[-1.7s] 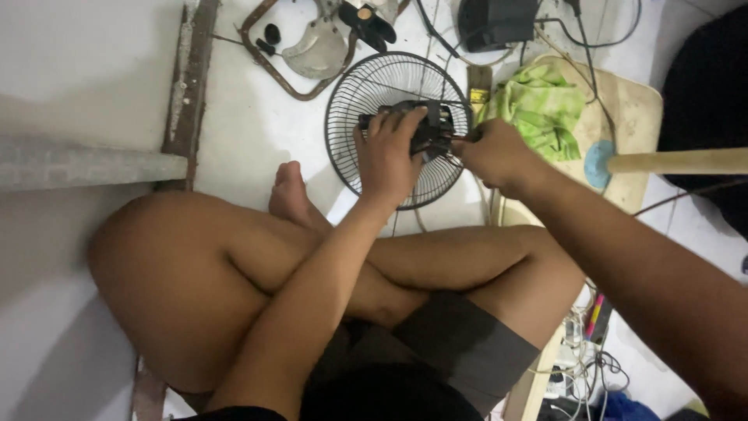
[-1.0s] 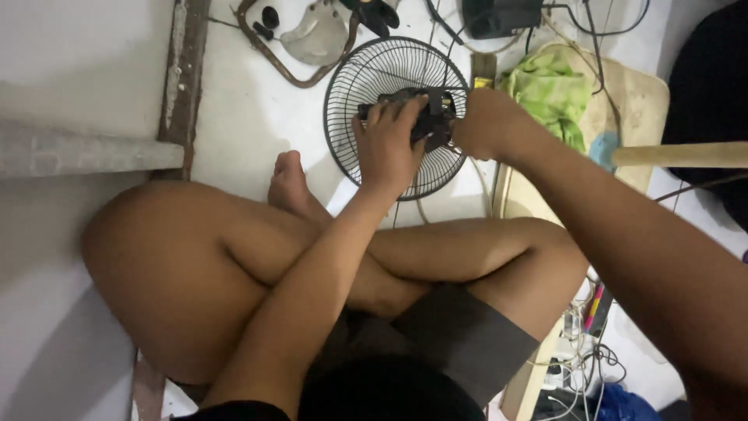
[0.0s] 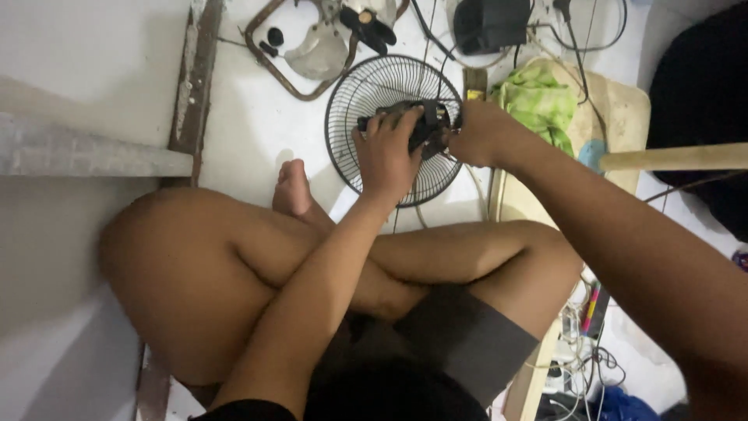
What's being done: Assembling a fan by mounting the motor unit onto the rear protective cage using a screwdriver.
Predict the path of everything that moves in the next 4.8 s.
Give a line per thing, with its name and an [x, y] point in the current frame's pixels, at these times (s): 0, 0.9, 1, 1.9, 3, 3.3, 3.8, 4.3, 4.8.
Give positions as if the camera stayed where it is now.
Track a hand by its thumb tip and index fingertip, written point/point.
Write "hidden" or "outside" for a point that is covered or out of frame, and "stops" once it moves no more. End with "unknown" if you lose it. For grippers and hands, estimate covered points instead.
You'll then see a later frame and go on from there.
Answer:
black-handled screwdriver: [451, 134] [437, 138] [437, 138] [453, 134] [457, 132] [442, 134] [462, 139] [483, 187] [433, 194]
left hand: [417, 147]/[418, 110] [417, 151]/[418, 111] [418, 150]/[419, 112] [416, 154]/[419, 111] [415, 151]/[415, 112] [412, 151]/[412, 112] [415, 151]/[415, 111] [415, 152]/[417, 108] [405, 159]/[433, 109]
right hand: [450, 135]/[464, 143] [457, 146]/[450, 148] [463, 158]/[460, 148] [450, 143]/[466, 149] [446, 146]/[457, 153] [467, 148]/[460, 141] [455, 148]/[464, 149] [490, 182]/[481, 174] [439, 165]/[430, 177]

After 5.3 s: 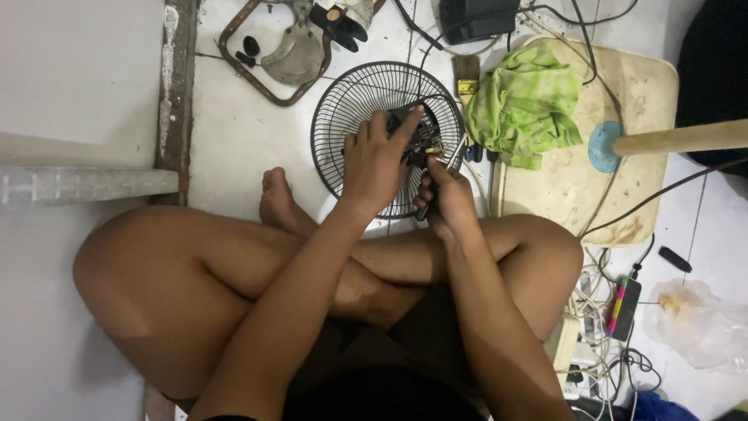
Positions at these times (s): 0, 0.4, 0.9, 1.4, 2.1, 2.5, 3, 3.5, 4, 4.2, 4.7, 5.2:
black-handled screwdriver: [438, 182] [440, 181] [442, 189] [467, 193] [447, 164] [425, 147] [428, 132] [431, 150] [439, 147] [422, 148] [425, 148] [444, 148]
right hand: [432, 157]/[431, 167] [430, 155]/[431, 168] [432, 163]/[432, 173] [458, 204]/[457, 179] [451, 176]/[448, 169] [452, 156]/[454, 160] [438, 148]/[439, 136] [464, 155]/[448, 154] [454, 172]/[456, 155] [442, 152]/[443, 163] [449, 151]/[443, 157] [455, 170]/[454, 154]

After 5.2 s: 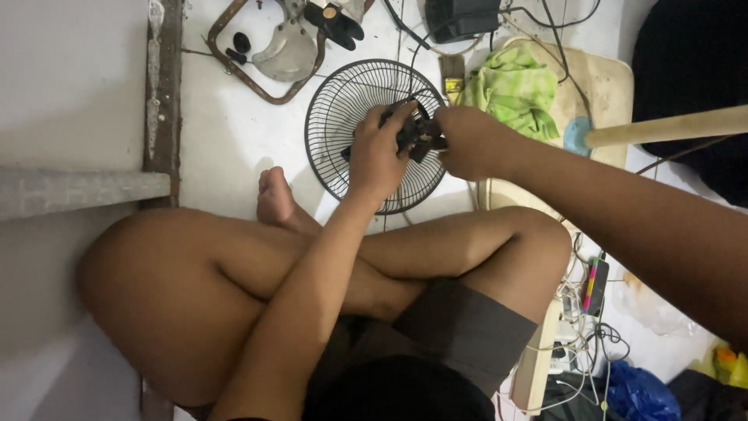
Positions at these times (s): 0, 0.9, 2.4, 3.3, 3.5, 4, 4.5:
black-handled screwdriver: [435, 132] [418, 137] [446, 130] [450, 136] [430, 140] [442, 128] [447, 120]
right hand: [446, 153]/[444, 139] [445, 141]/[443, 149] [439, 142]/[451, 142] [436, 155]/[452, 150] [449, 145]/[445, 146] [435, 156]/[444, 143] [437, 138]/[442, 134]

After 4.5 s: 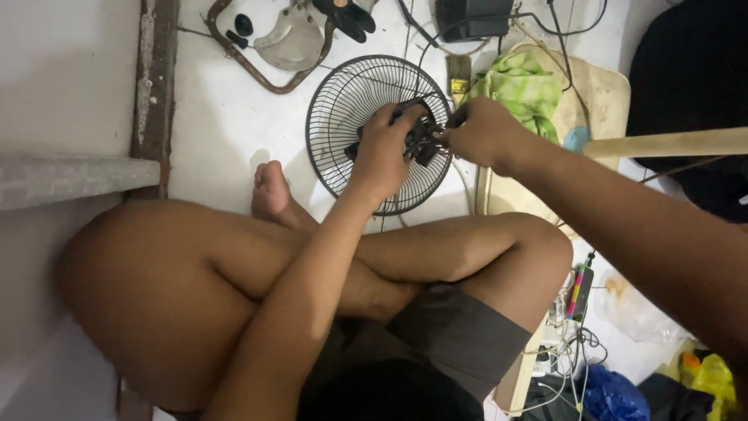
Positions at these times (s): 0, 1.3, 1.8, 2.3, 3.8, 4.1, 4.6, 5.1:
black-handled screwdriver: [455, 122] [450, 133] [438, 141] [455, 149] [454, 175] [450, 175] stops
black fan motor with round wire cage: [393, 134] [387, 136] [388, 135] [388, 134] [412, 152] stops
left hand: [405, 150]/[421, 106] [399, 152]/[418, 110] [398, 150]/[418, 105] [399, 151]/[417, 107] [412, 155]/[421, 123] [408, 146]/[401, 126] [420, 145]/[405, 127] [412, 152]/[403, 134]
right hand: [443, 139]/[448, 135] [443, 147]/[455, 154] [454, 168]/[458, 158] [443, 157]/[445, 155] [454, 171]/[457, 167] [445, 170]/[446, 166] [438, 172]/[444, 168] [432, 177]/[444, 169]

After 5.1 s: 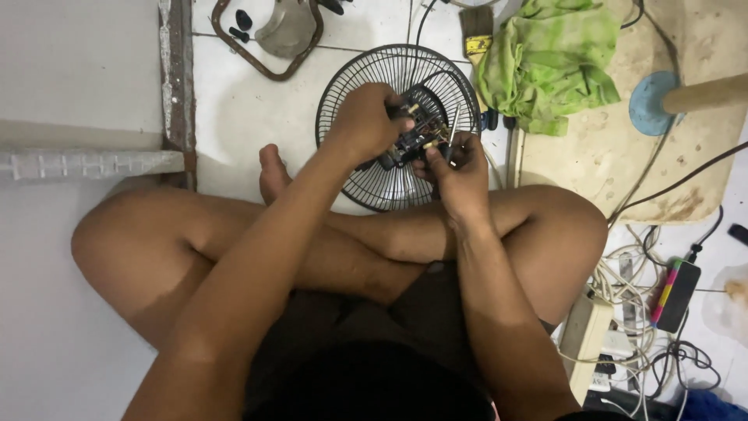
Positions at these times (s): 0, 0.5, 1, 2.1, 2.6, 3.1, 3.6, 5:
black-handled screwdriver: [450, 150] [447, 146] [456, 162] [460, 137] [458, 134] [461, 124] [463, 144] [446, 138]
black fan motor with round wire cage: [409, 126] [407, 127] [404, 119] [399, 114] stops
small metal screw: hidden hidden hidden hidden hidden hidden [412, 153] [412, 136]
left hand: [404, 128]/[396, 109] [406, 128]/[394, 108] [402, 117]/[386, 89] outside outside [331, 45]/[333, 35] [412, 160]/[408, 157] [407, 139]/[409, 135]
right hand: [432, 154]/[447, 144] [431, 148]/[445, 140] [454, 144]/[461, 146] [462, 121]/[459, 129] [454, 122]/[452, 130] [461, 108]/[463, 120] [465, 118]/[467, 129] [428, 132]/[443, 122]

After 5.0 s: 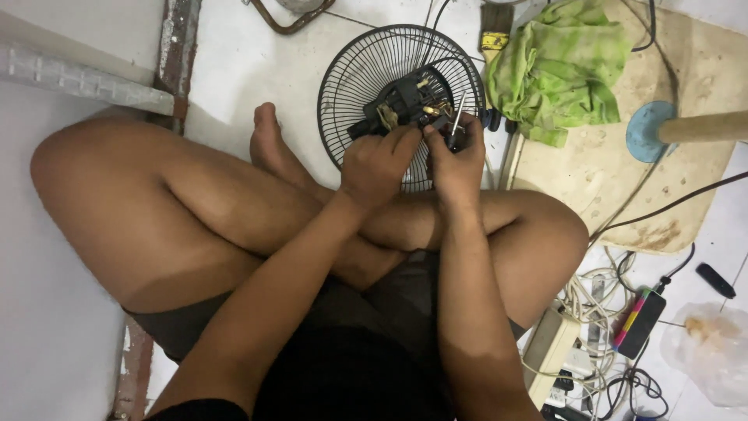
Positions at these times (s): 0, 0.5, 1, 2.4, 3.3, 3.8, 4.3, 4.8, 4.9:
black-handled screwdriver: [451, 137] [450, 139] [452, 136] [475, 152] [409, 133] [386, 111] [391, 85] [401, 68] [391, 76]
black fan motor with round wire cage: [406, 105] [406, 105] [406, 105] [406, 105] [383, 106] stops
left hand: [414, 130]/[416, 126] [413, 118]/[418, 123] [411, 120]/[408, 136] [405, 144]/[403, 131] [388, 145]/[390, 67] [393, 141]/[389, 66] [386, 138]/[390, 66] [390, 140]/[391, 76] [388, 139]/[392, 69]
right hand: [434, 128]/[451, 120] [435, 133]/[448, 122] [434, 132]/[446, 122] [467, 156]/[479, 130] [417, 145]/[418, 141] [401, 131]/[415, 137] [418, 130]/[408, 119] [397, 136]/[376, 88] [399, 133]/[384, 113]

